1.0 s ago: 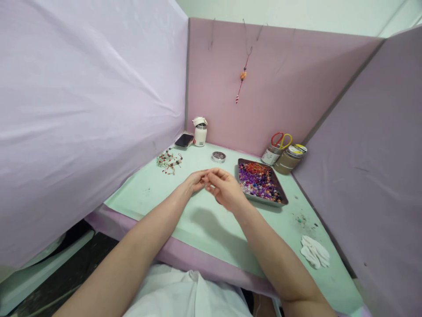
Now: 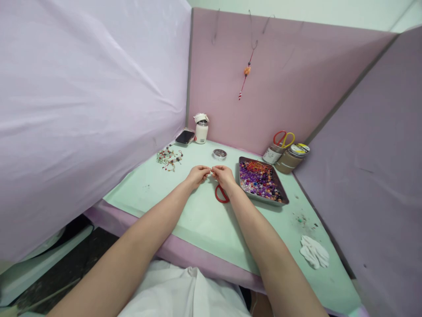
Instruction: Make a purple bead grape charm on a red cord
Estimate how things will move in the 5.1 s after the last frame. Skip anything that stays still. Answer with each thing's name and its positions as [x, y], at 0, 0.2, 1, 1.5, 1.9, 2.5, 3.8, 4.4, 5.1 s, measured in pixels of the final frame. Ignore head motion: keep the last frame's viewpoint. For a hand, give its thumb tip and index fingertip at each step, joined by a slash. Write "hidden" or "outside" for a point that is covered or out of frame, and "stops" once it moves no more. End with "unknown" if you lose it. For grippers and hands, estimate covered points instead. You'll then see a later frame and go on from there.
red-handled scissors: [220, 192] [220, 192] [220, 192] [220, 192] [223, 189] [225, 166] [220, 178] [223, 189] [221, 193]
thin clear beading thread: [211, 171] [210, 170] [211, 169] [208, 167] [205, 166] [202, 164] [206, 162] [188, 150] [211, 166]
left hand: [212, 170]/[210, 170] [211, 173]/[210, 171] [210, 160]/[210, 162] unknown

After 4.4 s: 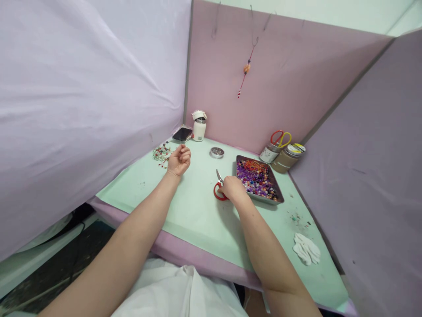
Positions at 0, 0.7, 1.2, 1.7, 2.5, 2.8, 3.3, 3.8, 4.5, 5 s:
thin clear beading thread: [185, 147] [208, 164] [208, 171] [206, 161] [212, 162] [212, 167] [212, 168] [215, 168] stops
left hand: [181, 145]/[185, 147] [207, 160]/[206, 162] [207, 160]/[206, 161] [192, 156]/[193, 157] [201, 154]/[202, 153] [212, 163]/[213, 159] [213, 166]/[215, 166] [214, 172]/[216, 174] [217, 169]/[218, 168] [215, 167]/[214, 168]
right hand: [221, 190]/[224, 186] [211, 172]/[208, 181] [207, 174]/[210, 179] [223, 163]/[221, 170] [224, 164]/[223, 170] [214, 171]/[215, 177] [212, 172]/[213, 172] [217, 168]/[214, 168] [217, 167]/[214, 168] [223, 163]/[222, 168]

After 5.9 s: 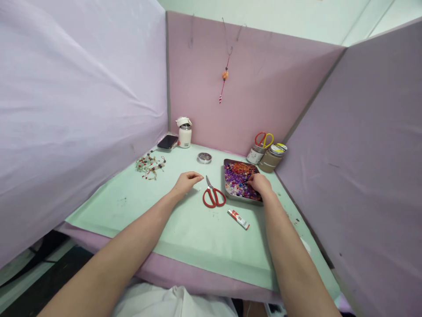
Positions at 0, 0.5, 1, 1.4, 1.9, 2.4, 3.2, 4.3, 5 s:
purple bead: hidden [226, 165] [209, 177] [209, 177] [207, 178] [207, 179] [205, 179] hidden hidden
left hand: [204, 177]/[203, 179] [202, 175]/[201, 176] [202, 175]/[201, 178] [203, 177]/[203, 180] [202, 176]/[202, 179] [204, 178]/[203, 180] [206, 176]/[207, 186] [198, 183]/[205, 185] [207, 183]/[212, 178]
right hand: [248, 183]/[248, 184] [226, 168]/[226, 164] [211, 178]/[211, 175] [210, 179]/[211, 176] [209, 179]/[211, 176] [208, 179]/[210, 177] [206, 182]/[206, 182] [212, 180]/[210, 183] [210, 181]/[207, 184]

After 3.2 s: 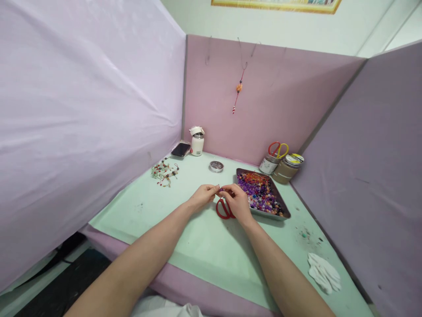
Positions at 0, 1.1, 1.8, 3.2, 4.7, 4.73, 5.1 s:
left hand: [222, 185]/[221, 195] [212, 192]/[219, 194] [222, 193]/[226, 187] [220, 191]/[219, 192] stops
right hand: [221, 191]/[221, 191] [227, 190]/[224, 193] [225, 191]/[222, 193] [250, 188]/[248, 187] [228, 189]/[229, 186] stops

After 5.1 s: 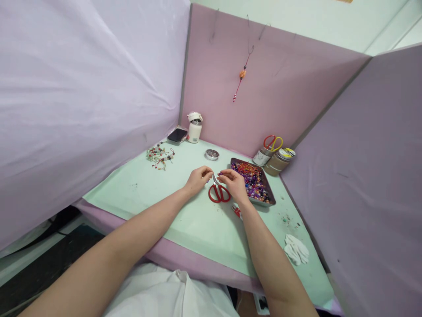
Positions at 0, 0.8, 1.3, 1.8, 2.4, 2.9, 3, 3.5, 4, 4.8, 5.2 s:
purple bead: hidden hidden hidden hidden hidden hidden hidden [223, 172] [222, 175] [218, 176] [216, 178]
right hand: [220, 176]/[221, 173] [217, 179]/[215, 178] [218, 177]/[215, 179] [219, 177]/[216, 179] [224, 175]/[221, 177] [243, 182]/[240, 181] [242, 183]/[241, 184] [224, 175]/[222, 170] [222, 177]/[221, 174] [218, 180]/[217, 177] [218, 181]/[215, 180]

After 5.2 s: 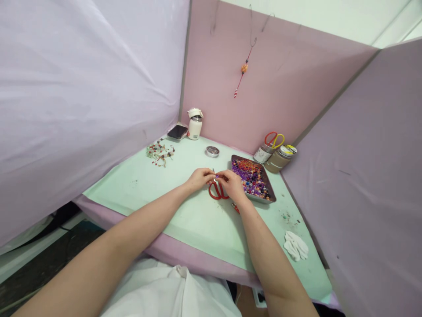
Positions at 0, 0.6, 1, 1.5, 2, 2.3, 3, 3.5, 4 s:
purple bead: hidden hidden hidden hidden hidden hidden hidden [242, 167] [224, 171]
right hand: [218, 178]/[216, 177] [217, 178]/[215, 177] [218, 177]/[216, 175] [222, 174]/[220, 178] [220, 175]/[220, 178] [219, 175]/[218, 178] [245, 176]/[243, 177] [242, 169]/[242, 166] [222, 173]/[224, 171]

